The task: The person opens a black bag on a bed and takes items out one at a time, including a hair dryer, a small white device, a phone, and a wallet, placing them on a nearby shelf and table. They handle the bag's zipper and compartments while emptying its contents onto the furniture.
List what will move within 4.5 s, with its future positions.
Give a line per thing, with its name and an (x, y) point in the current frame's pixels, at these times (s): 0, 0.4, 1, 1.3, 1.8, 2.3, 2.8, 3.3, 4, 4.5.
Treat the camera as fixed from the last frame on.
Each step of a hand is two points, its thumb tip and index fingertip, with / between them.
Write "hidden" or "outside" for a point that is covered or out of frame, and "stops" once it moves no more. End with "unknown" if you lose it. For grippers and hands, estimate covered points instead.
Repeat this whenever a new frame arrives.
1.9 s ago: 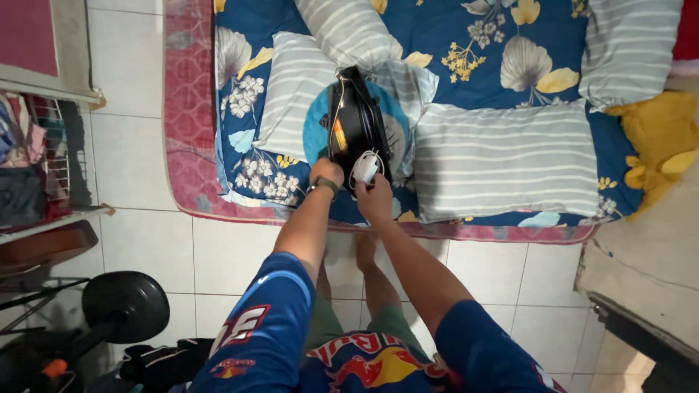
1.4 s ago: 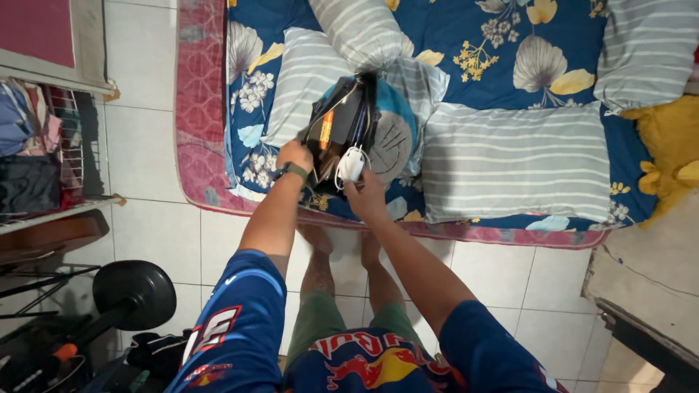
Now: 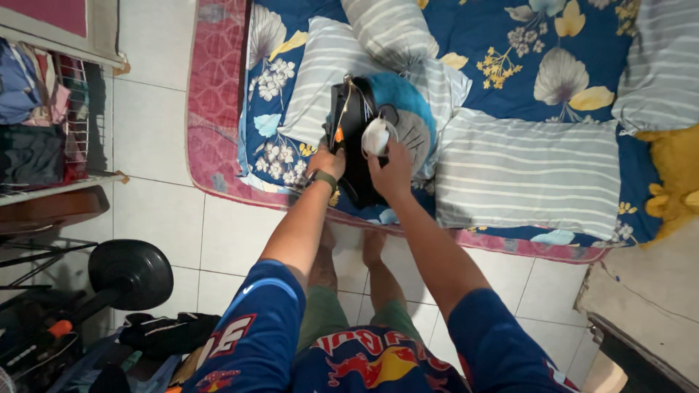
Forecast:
white charger with coiled cable: (376, 138) (384, 161) (368, 199) (293, 284) outside outside outside outside outside outside
left hand: (341, 151)/(325, 148) (339, 153)/(318, 142) (342, 213)/(329, 182) (314, 296)/(289, 258) outside outside outside outside outside outside
right hand: (372, 156)/(384, 144) (378, 176)/(389, 165) (366, 227)/(375, 206) (314, 316)/(309, 291) outside outside outside outside outside outside

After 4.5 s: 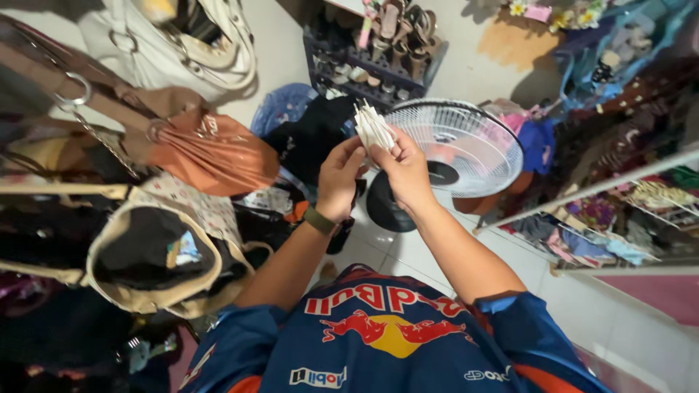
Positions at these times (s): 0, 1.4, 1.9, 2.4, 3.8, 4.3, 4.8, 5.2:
left hand: (359, 150)/(364, 138) outside outside (339, 5)/outside outside outside outside outside
right hand: (375, 149)/(378, 125) outside outside (349, 9)/outside outside outside outside outside

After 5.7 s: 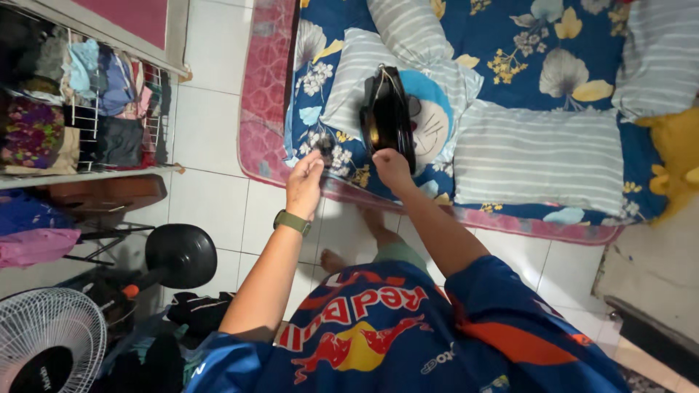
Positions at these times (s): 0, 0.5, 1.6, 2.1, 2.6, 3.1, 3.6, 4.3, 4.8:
orange tube: hidden hidden hidden hidden (374, 117) (343, 141) (207, 277) outside outside
left hand: (320, 163)/(319, 152) (330, 138)/(329, 131) (328, 143)/(327, 137) (333, 146)/(332, 140) (334, 153)/(332, 146) (306, 175)/(303, 164) (203, 281)/(206, 264) outside outside
right hand: (375, 157)/(376, 157) (371, 127)/(370, 126) (365, 137)/(365, 139) (366, 136)/(367, 138) (371, 136)/(368, 138) (355, 161)/(343, 155) (232, 285)/(220, 289) outside outside

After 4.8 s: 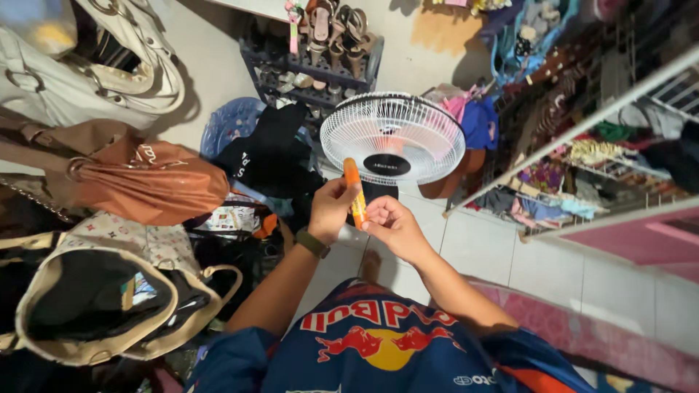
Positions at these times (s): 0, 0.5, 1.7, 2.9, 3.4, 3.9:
orange tube: (355, 193) (379, 93) outside outside outside outside
left hand: (357, 185)/(360, 188) (347, 100)/(347, 95) (313, 12)/outside (306, 10)/outside outside outside
right hand: (366, 226)/(368, 214) (389, 123)/(387, 107) outside outside outside outside

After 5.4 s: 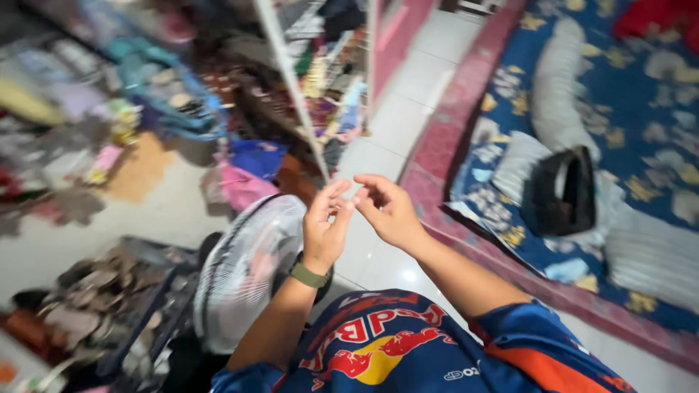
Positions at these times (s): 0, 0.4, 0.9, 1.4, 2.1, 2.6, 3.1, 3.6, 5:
black zippered handbag: (561, 193) (561, 193) (561, 193) (561, 193) (561, 193) (561, 193) (556, 189) (549, 197) (538, 208)
left hand: (352, 204)/(343, 183) (493, 223)/(489, 208) (574, 230)/(569, 220) (591, 187)/(588, 182) (578, 169)/(572, 164) (571, 171)/(562, 169) (563, 164)/(554, 162) (563, 167)/(554, 165) (549, 185)/(542, 182)
right hand: (358, 201)/(355, 180) (520, 230)/(521, 219) (601, 256)/(600, 251) (619, 207)/(616, 204) (614, 188)/(613, 186) (598, 185)/(596, 185) (586, 175)/(580, 180) (579, 179)/(576, 181) (555, 186)/(546, 190)

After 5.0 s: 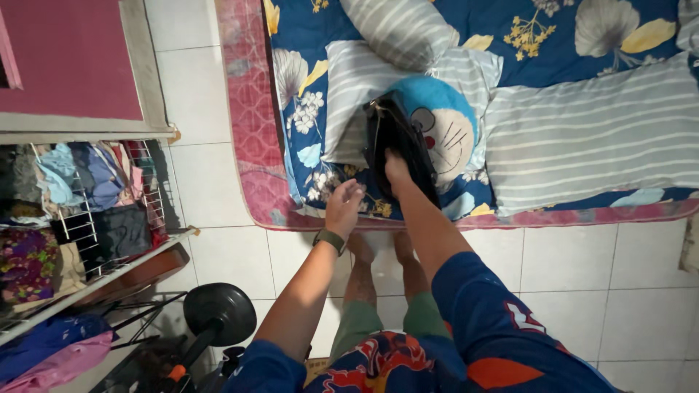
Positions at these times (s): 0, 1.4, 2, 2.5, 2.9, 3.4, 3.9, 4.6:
black smartphone: hidden hidden (391, 149) (411, 204) (366, 290) (301, 367) outside outside
left hand: (359, 191)/(355, 181) (369, 202)/(366, 192) (363, 218)/(359, 205) (362, 222)/(366, 210) (326, 254)/(363, 239) (257, 361)/(281, 307) outside outside
right hand: (388, 147)/(384, 149) (387, 150)/(383, 149) (401, 172)/(401, 168) (441, 222)/(429, 213) (422, 353)/(401, 357) (369, 392)/(356, 351) outside outside

